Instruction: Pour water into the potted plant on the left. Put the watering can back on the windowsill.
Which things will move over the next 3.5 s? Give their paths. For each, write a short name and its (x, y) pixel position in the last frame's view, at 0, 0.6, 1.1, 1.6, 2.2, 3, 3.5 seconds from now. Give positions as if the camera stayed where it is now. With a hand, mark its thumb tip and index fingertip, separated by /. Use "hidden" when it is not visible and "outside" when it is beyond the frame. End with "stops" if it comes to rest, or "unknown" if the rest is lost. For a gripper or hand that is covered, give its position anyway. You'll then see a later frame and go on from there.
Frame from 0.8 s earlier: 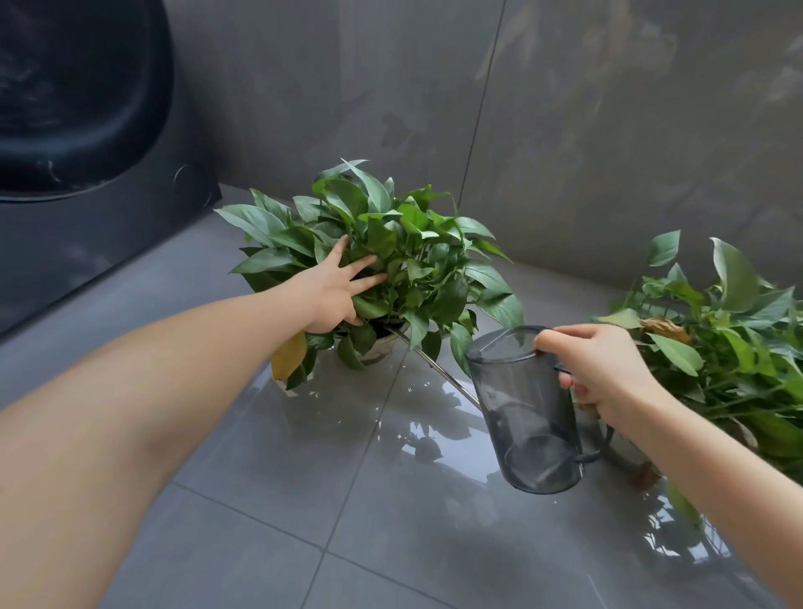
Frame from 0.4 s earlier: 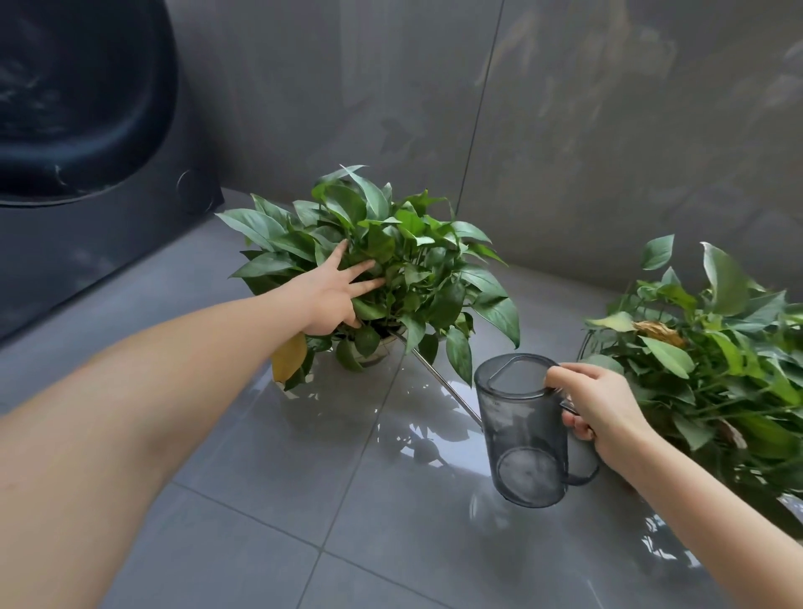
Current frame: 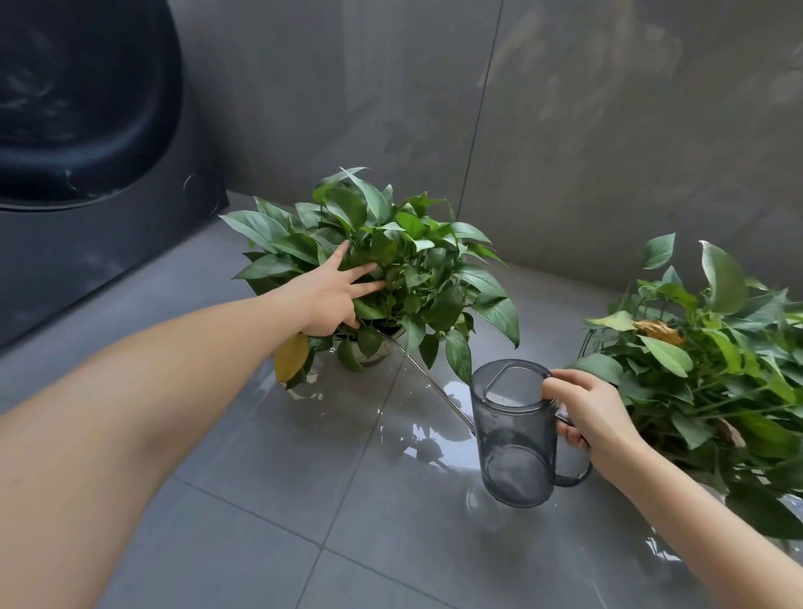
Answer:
gray translucent watering can: (514, 433) (498, 432) (374, 436) (241, 381) outside outside outside
left hand: (336, 304)/(369, 324) (349, 327)/(360, 346) (285, 351)/(285, 365) (169, 285)/(188, 291) outside outside outside
right hand: (541, 387)/(540, 369) (530, 402)/(522, 376) (404, 408)/(391, 384) (275, 344)/(267, 331) outside outside outside

